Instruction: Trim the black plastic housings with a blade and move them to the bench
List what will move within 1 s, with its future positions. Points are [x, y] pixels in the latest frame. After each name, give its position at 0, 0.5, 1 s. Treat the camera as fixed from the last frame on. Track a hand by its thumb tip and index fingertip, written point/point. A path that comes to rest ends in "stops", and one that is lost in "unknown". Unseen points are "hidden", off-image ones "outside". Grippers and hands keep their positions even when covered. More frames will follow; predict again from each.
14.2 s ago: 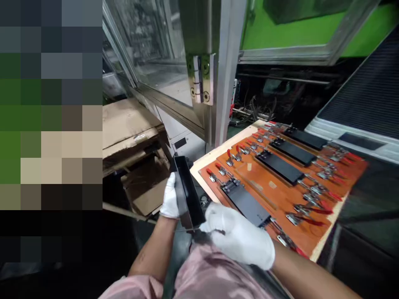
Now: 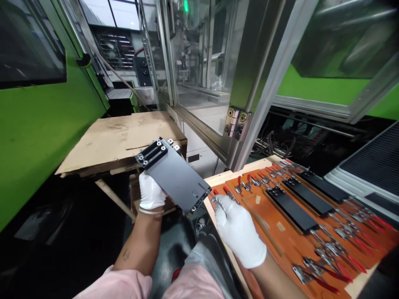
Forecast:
thin metal trimming blade: [211, 197] [193, 216] [211, 206]
right hand: [220, 208]/[210, 202] [210, 224]/[199, 223] [219, 216]/[208, 214]

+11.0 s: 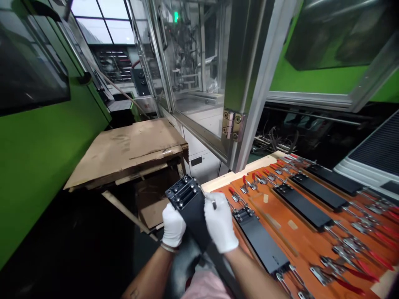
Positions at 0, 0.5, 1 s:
thin metal trimming blade: [206, 196] [220, 191] [220, 195]
right hand: [209, 200]/[204, 199] [211, 198]/[211, 197] [216, 202]/[218, 199]

